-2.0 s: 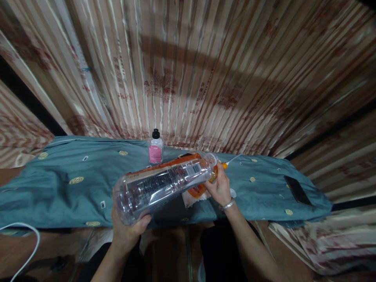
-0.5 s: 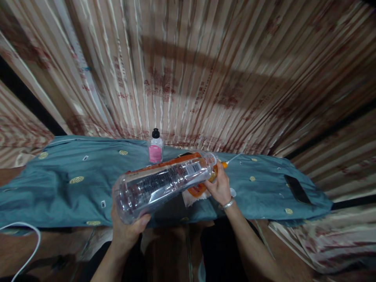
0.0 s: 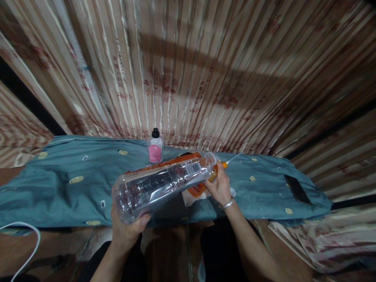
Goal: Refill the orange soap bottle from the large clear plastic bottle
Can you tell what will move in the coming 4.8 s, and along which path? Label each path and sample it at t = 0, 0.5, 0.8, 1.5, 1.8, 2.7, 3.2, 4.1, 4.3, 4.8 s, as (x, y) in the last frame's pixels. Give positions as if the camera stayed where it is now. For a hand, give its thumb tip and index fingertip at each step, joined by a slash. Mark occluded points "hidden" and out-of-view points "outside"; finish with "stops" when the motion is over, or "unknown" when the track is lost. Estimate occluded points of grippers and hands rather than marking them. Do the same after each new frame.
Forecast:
left hand: (150, 209)/(132, 177) (149, 208)/(133, 178) (151, 208)/(133, 177) (150, 208)/(133, 176) (151, 208)/(133, 176) (150, 208)/(132, 176) (150, 208)/(133, 176) (150, 207)/(131, 178) (146, 205)/(129, 177) (146, 201)/(129, 175)

